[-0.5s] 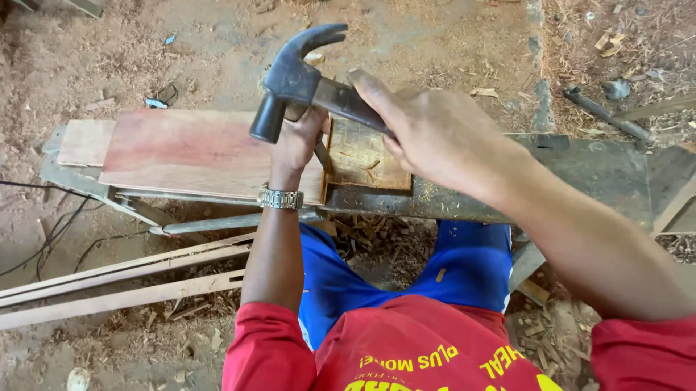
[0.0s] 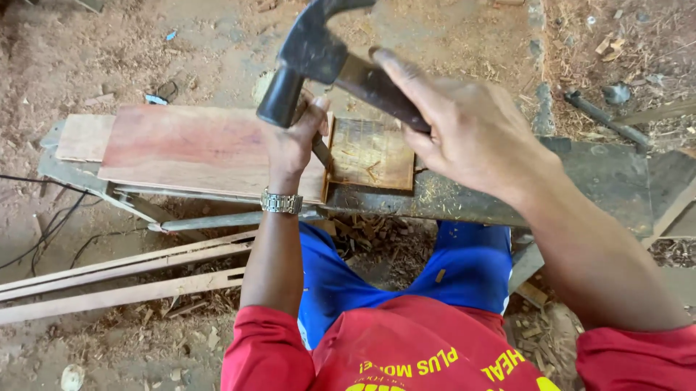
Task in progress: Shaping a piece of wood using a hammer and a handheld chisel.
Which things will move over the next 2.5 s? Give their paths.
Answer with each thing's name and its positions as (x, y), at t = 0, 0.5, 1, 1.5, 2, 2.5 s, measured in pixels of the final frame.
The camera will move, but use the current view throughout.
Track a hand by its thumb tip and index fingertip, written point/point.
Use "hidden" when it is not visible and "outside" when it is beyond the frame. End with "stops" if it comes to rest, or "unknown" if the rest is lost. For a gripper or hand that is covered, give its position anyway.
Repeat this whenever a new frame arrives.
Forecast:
claw hammer: (343, 68) (352, 65) (337, 87) (328, 112) (326, 113) (347, 84)
wood chisel: (314, 141) (311, 149) (307, 129) (312, 145) stops
left hand: (328, 104)/(320, 109) (326, 114)/(318, 118) (335, 126)/(330, 125) (331, 126)/(331, 130) (326, 129)/(328, 131) (323, 117)/(315, 109)
right hand: (410, 129)/(384, 47) (412, 133)/(396, 44) (405, 143)/(381, 64) (405, 149)/(373, 77) (396, 155)/(365, 86) (423, 143)/(394, 56)

